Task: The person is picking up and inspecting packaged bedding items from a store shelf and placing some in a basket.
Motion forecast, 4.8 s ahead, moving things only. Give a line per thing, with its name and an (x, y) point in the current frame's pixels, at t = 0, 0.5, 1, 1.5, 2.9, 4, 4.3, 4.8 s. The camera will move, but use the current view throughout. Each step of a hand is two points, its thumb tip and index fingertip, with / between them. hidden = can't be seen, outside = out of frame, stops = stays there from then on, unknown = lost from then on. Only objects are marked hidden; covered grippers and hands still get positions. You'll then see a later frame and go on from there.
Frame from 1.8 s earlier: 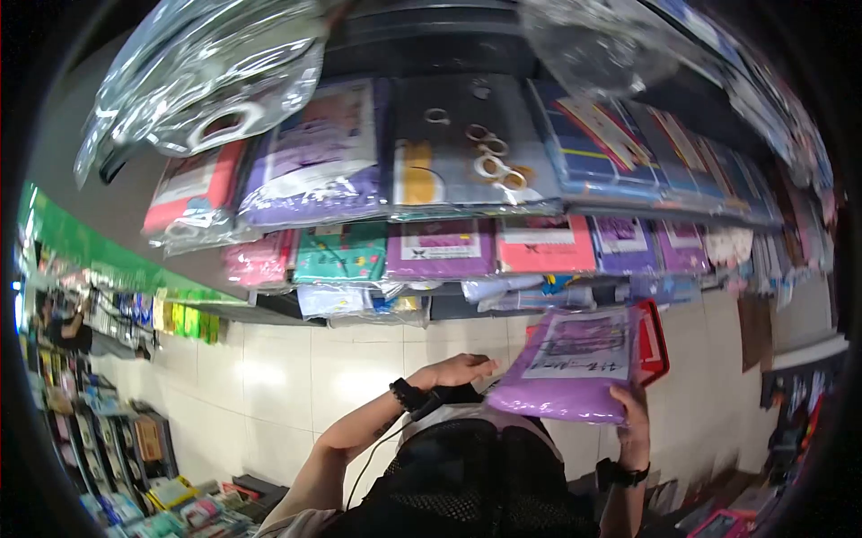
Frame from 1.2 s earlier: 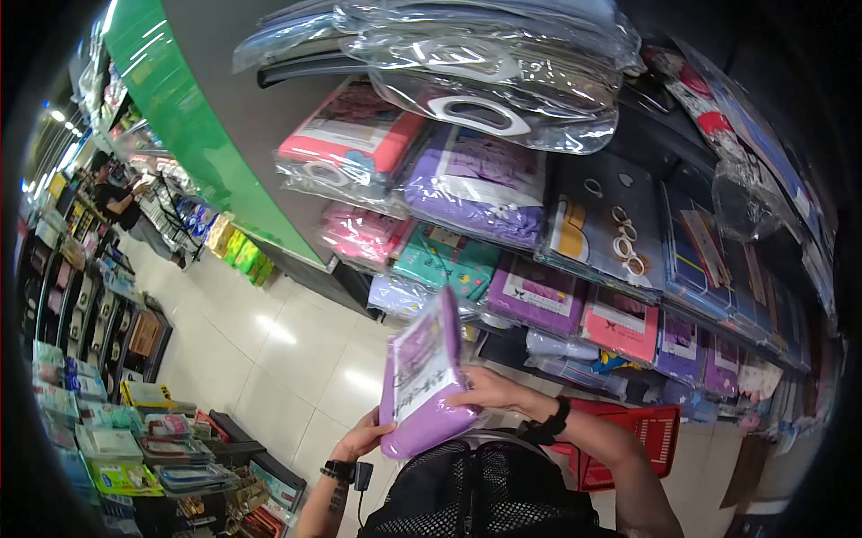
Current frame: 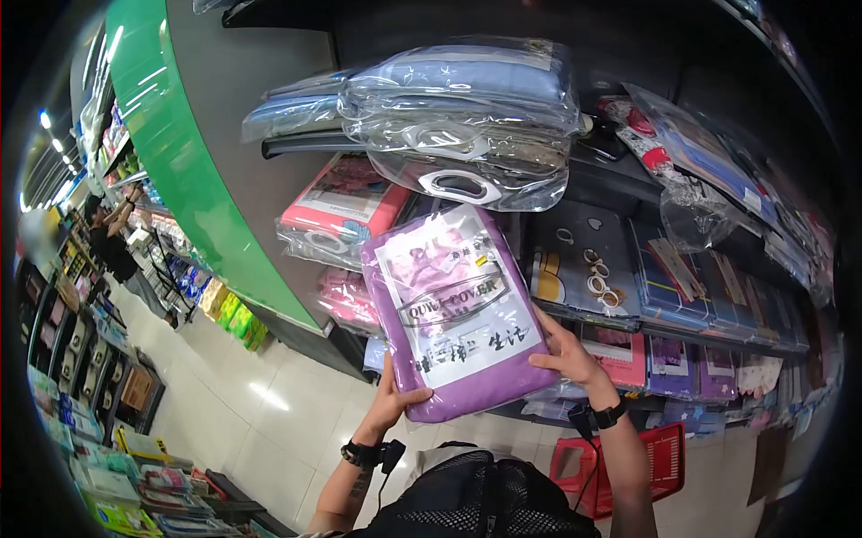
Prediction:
thick purple quilt cover package: (455, 312) (462, 242) (459, 230) (470, 233) (479, 234) stops
left hand: (433, 392)/(405, 340) (425, 265)/(404, 219) (433, 258)/(427, 218) (463, 267)/(449, 233) (467, 270)/(450, 235) (397, 467)/(397, 470) (383, 477)/(382, 481) (426, 447)/(424, 449)
right hand: (530, 360)/(533, 304) (506, 262)/(534, 237) (483, 266)/(513, 230) (525, 427)/(550, 388) (539, 415)/(541, 410) (547, 523)/(552, 523) (551, 509)/(556, 510) (553, 534)/(558, 536)

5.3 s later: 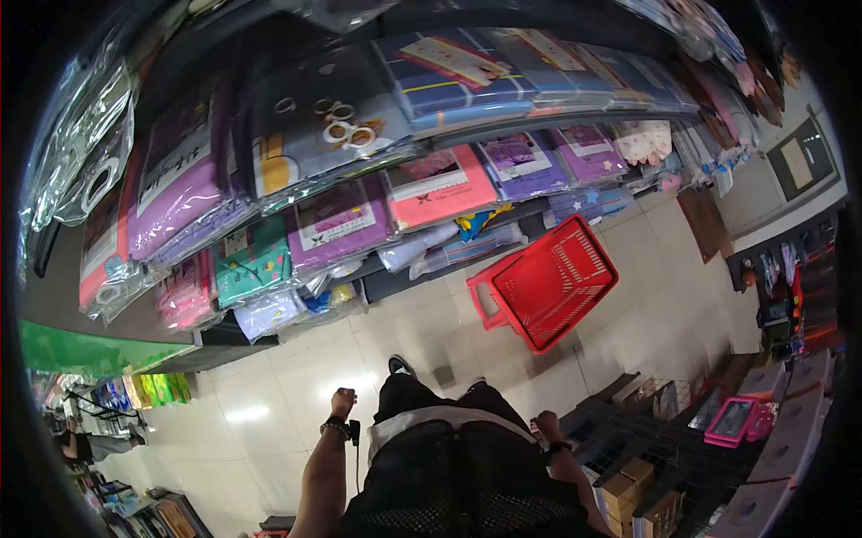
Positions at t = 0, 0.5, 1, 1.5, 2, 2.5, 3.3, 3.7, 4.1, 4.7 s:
red shopping basket: (555, 284) (555, 284) (555, 284) (555, 284) (549, 282) (542, 282) (537, 271) (541, 265) stops
left hand: (349, 390)/(350, 391) (393, 408)/(393, 409) (394, 438)/(395, 440) (393, 452)/(392, 452) (412, 456)/(409, 457) (469, 367)/(464, 370) (511, 321)/(498, 320) (523, 330)/(513, 333) (579, 357)/(576, 366) (563, 363)/(559, 367)
right hand: (527, 419)/(531, 423) (557, 408)/(560, 408) (551, 399)/(554, 400) (577, 326)/(574, 326) (586, 308)/(589, 296) (585, 310)/(584, 300) (581, 294)/(577, 285) (618, 172)/(623, 165) (607, 157)/(615, 156) (634, 164)/(627, 160)

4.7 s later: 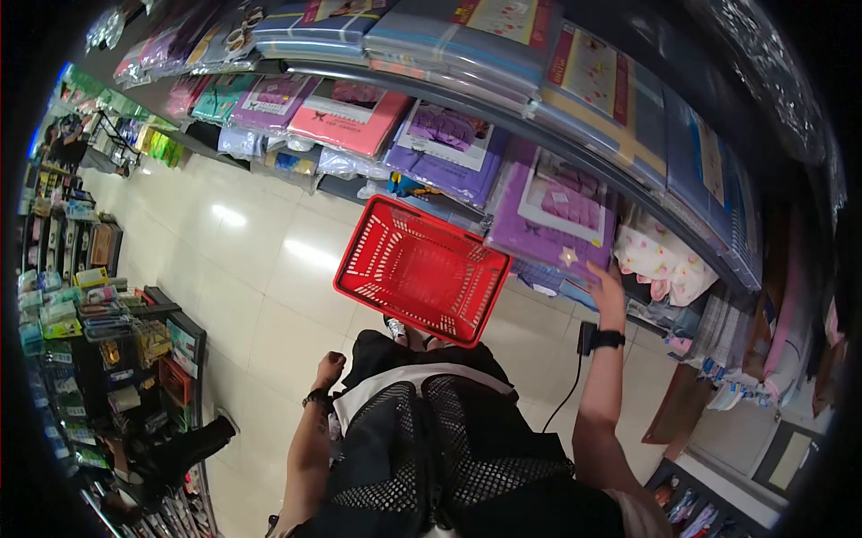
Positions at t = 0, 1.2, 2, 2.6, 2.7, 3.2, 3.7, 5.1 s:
purple star-print bedding package: (555, 208) (560, 218) (564, 183) (517, 208) (468, 244) (412, 309) (413, 280) (422, 275)
left hand: (343, 357)/(342, 358) (314, 324)/(313, 322) (312, 390)/(312, 392) (301, 310)/(310, 307) (303, 293)/(324, 294) (352, 300)/(358, 294) (362, 282)/(359, 259) (311, 363)/(312, 356)
right hand: (591, 263)/(594, 253) (563, 281)/(574, 265) (572, 214)/(567, 221) (574, 240)/(574, 236) (553, 275)/(555, 264) (477, 331)/(476, 321) (454, 315)/(467, 293) (556, 250)/(549, 246)

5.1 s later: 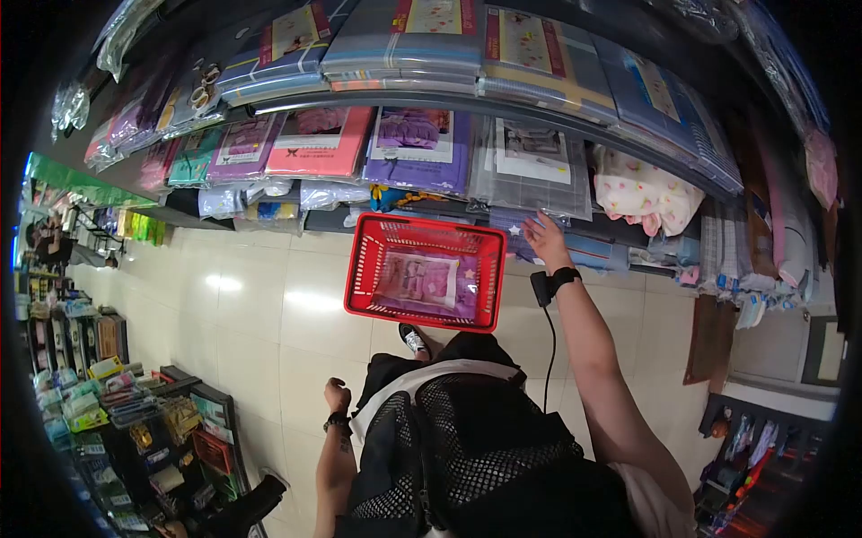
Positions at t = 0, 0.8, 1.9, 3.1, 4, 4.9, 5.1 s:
gray checked bedding package: (532, 164) (530, 171) (476, 295) (423, 283) stops
left hand: (342, 390)/(342, 383) (389, 405)/(387, 405) (376, 282)/(404, 287) (354, 359)/(347, 366) (367, 390)/(360, 389) (362, 383)/(363, 384) (365, 383)/(365, 384)
right hand: (542, 213)/(535, 213) (538, 186)/(534, 191) (522, 294)/(515, 285) (530, 239)/(524, 240) (519, 203)/(515, 210) (526, 178)/(521, 186) (524, 178)/(520, 183)

